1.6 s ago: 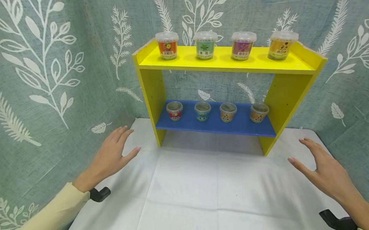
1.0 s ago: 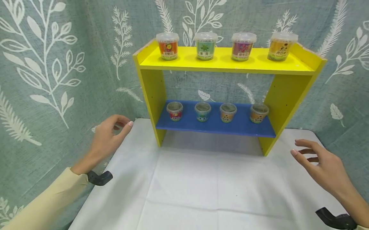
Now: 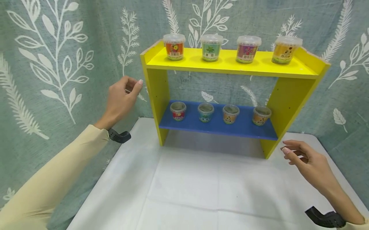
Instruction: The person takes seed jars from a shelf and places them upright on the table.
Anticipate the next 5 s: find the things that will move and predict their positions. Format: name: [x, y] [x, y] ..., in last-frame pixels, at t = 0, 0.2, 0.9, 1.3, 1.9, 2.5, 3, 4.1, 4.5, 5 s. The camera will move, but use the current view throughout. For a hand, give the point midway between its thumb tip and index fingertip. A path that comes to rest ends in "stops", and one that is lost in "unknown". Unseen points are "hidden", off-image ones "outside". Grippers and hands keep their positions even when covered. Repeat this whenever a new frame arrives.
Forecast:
left hand: [134, 84] [136, 75] [142, 62] stops
right hand: [275, 146] [273, 146] [272, 142] [274, 132] [281, 107] [285, 77] [297, 49] [284, 36] [279, 43] [279, 45]

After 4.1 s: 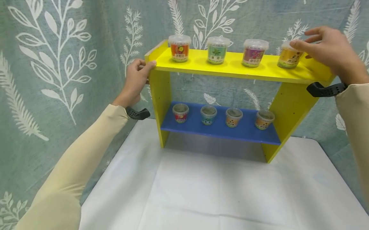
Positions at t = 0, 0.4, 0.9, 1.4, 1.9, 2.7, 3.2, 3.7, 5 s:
seed jar with yellow label: [291, 55] [291, 55] [291, 55] [294, 54] [298, 56] [304, 63] [308, 71] [309, 85] [295, 128]
right hand: [291, 40] [286, 47] [286, 50] [290, 48] [296, 49] [301, 55] [306, 63] [306, 76] [289, 122]

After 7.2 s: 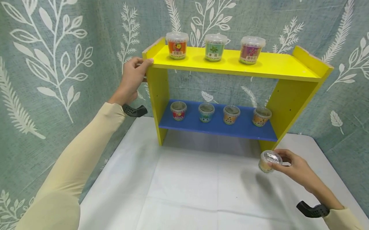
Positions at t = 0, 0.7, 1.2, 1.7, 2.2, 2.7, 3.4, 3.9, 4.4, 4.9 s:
seed jar with yellow label: [269, 161] [268, 167] [268, 168] [267, 169] stops
right hand: [263, 158] [262, 162] [262, 164] [262, 165] [261, 167] [265, 160] [270, 142] [269, 131] [268, 120] [270, 106]

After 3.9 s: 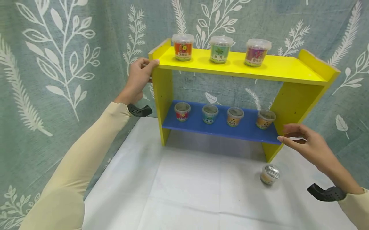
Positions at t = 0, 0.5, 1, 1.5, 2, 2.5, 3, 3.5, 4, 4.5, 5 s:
right hand: [274, 134] [273, 123] [275, 108] [276, 92] [272, 79] [266, 66] [266, 51] [258, 45] [254, 46] [253, 46] [256, 46]

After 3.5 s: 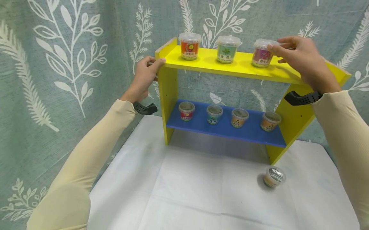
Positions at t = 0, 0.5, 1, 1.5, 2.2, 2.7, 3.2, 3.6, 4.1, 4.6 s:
seed jar with purple label: [264, 54] [263, 54] [264, 54] [267, 54] [274, 53] [280, 57] [285, 61] [287, 66] [286, 73] [284, 86]
right hand: [266, 46] [262, 47] [261, 47] [264, 47] [271, 45] [278, 49] [284, 52] [286, 58] [283, 67] [280, 82]

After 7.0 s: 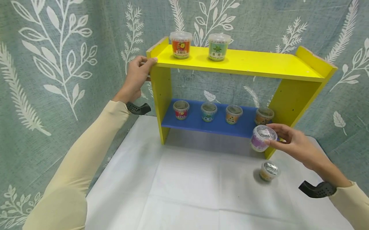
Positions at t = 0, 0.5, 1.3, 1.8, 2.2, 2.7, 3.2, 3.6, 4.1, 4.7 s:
seed jar with purple label: [263, 138] [258, 148] [253, 159] [252, 162] [251, 164] [250, 166] [249, 167] stops
right hand: [259, 135] [253, 145] [249, 156] [246, 159] [245, 161] [244, 163] [242, 164] [242, 166] [243, 166] [248, 150]

